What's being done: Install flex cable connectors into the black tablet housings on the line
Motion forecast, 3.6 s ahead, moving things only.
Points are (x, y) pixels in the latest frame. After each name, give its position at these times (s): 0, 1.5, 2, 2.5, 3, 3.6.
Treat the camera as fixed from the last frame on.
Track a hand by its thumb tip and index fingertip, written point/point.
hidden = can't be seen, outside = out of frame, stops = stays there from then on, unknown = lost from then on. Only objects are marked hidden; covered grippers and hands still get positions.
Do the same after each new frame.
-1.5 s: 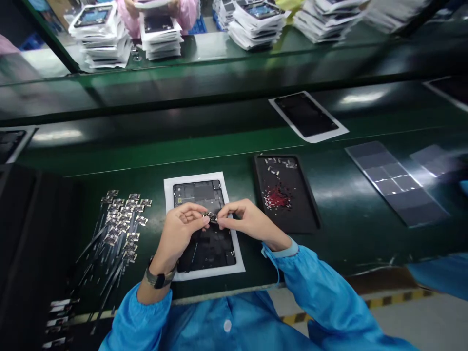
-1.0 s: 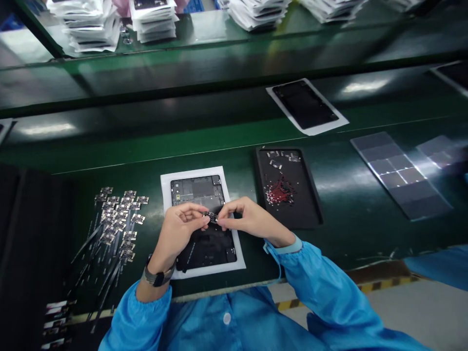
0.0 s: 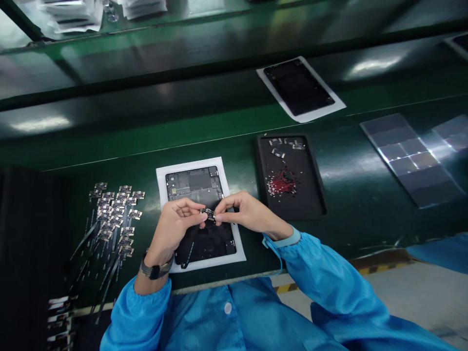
flex cable with connector board: (204, 220) (205, 213) (213, 220) (213, 225) stops
left hand: (210, 214)/(204, 209) (198, 229)/(194, 227) (209, 237)/(201, 233) (212, 237)/(205, 234) (210, 237)/(204, 234) (214, 242)/(206, 239)
right hand: (212, 218)/(215, 221) (216, 238)/(212, 238) (216, 239)/(216, 244) (217, 239)/(218, 243) (216, 239)/(217, 242) (214, 240)/(218, 246)

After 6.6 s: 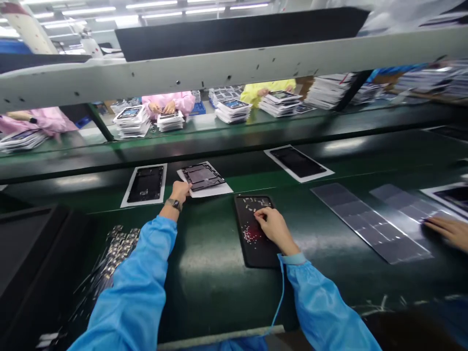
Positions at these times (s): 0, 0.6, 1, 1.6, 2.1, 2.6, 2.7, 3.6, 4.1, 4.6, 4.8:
black tablet housing on white sheet: (203, 176) (192, 252) (191, 248) stops
flex cable with connector board: hidden hidden (114, 296) (162, 264) (189, 254) (189, 253) (189, 253) (189, 254) (189, 255) (154, 239) (148, 234)
left hand: (192, 178)/(191, 180) (162, 271)/(165, 263) (119, 294)/(117, 290) (163, 263)/(163, 248) (193, 249)/(191, 242) (193, 249)/(192, 243) (193, 250)/(192, 243) (194, 252)/(193, 246) (194, 253)/(193, 247) (155, 236)/(150, 229) (146, 233)/(141, 225)

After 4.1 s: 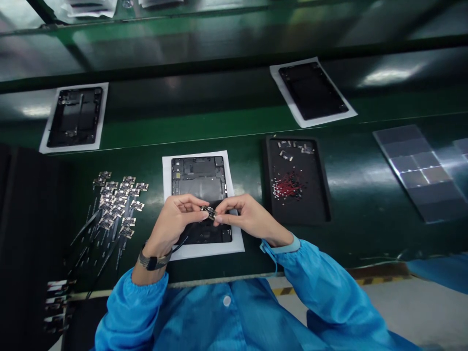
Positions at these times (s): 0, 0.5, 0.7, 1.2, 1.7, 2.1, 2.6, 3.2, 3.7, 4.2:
flex cable with connector board: (204, 215) (154, 204) (145, 196) (199, 208) (210, 216) (212, 215) (215, 217) (217, 217) (217, 218) (166, 84)
left hand: (211, 214)/(208, 205) (155, 201)/(145, 191) (139, 197)/(127, 184) (198, 217)/(192, 215) (212, 222)/(202, 220) (211, 222)/(201, 220) (217, 224)/(203, 223) (218, 225)/(204, 223) (218, 226)/(205, 224) (187, 204)/(187, 205)
right hand: (212, 218)/(215, 221) (215, 217)/(214, 214) (212, 216)/(211, 219) (212, 224)/(211, 227) (212, 227)/(213, 230) (211, 226)/(213, 230) (210, 227)/(215, 232) (210, 228)/(215, 232) (210, 230)/(216, 233) (217, 208)/(211, 204)

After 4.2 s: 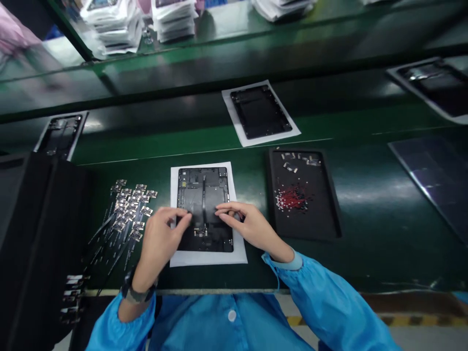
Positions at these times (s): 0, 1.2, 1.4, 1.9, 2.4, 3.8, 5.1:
black tablet housing on white sheet: (260, 112) (260, 112) (250, 103) (245, 115) (220, 218) (219, 213) (219, 213)
flex cable with connector board: hidden hidden hidden hidden hidden (183, 246) (218, 214)
left hand: (191, 211)/(191, 212) (221, 109)/(215, 111) (250, 141)/(245, 138) (227, 149)/(235, 149) (215, 255)/(216, 259) (174, 239)/(171, 231) (220, 208)/(218, 205)
right hand: (219, 216)/(214, 212) (241, 197)/(232, 200) (296, 179)/(286, 179) (285, 186)/(286, 187) (292, 180)/(292, 180) (234, 208)/(231, 210) (224, 216)/(222, 221)

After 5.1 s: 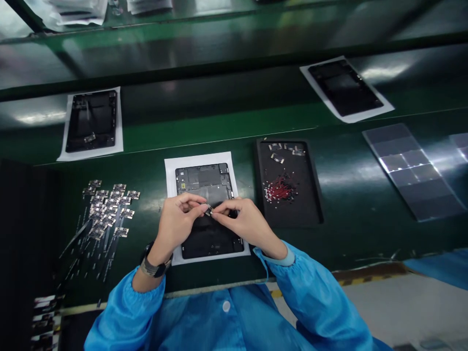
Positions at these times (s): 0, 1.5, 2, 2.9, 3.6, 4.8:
flex cable with connector board: (207, 212) (207, 217) (198, 217) (208, 189) (221, 205) (228, 223)
left hand: (208, 206)/(206, 202) (211, 208)/(208, 207) (205, 204)/(202, 203) (194, 197)/(187, 191) (212, 218)/(211, 214) (224, 233)/(221, 230)
right hand: (213, 213)/(211, 219) (212, 215)/(212, 219) (218, 211)/(214, 206) (226, 223)/(232, 224) (227, 231)/(222, 229) (224, 234)/(224, 241)

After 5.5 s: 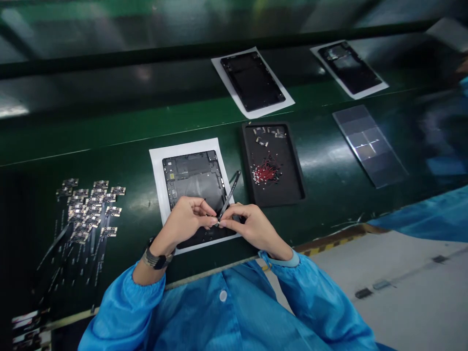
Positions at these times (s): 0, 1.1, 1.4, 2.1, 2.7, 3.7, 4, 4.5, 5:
black tablet housing on white sheet: (197, 198) (197, 198) (199, 199) (123, 113) (102, 115) stops
black tablet housing on white sheet: (252, 82) (252, 82) (252, 82) (252, 82) (226, 74) (197, 215) stops
flex cable with connector board: (224, 207) (203, 207) (110, 125) stops
flex cable with connector board: hidden hidden hidden hidden hidden hidden (99, 238) (105, 246) (175, 201)
left hand: (218, 220)/(215, 217) (194, 204)/(196, 208) (171, 156)/(171, 155) (122, 56)/(122, 65) (230, 114)/(227, 110) (124, 251)/(129, 248) (105, 234)/(104, 231) (100, 245)/(96, 238) (174, 196)/(173, 187)
right hand: (219, 220)/(221, 226) (214, 202)/(206, 192) (223, 179)/(222, 189) (226, 179)/(221, 186) (239, 173)/(231, 182) (279, 157)/(282, 158) (254, 184)/(254, 180) (196, 210)/(191, 205) (188, 200)/(185, 201)

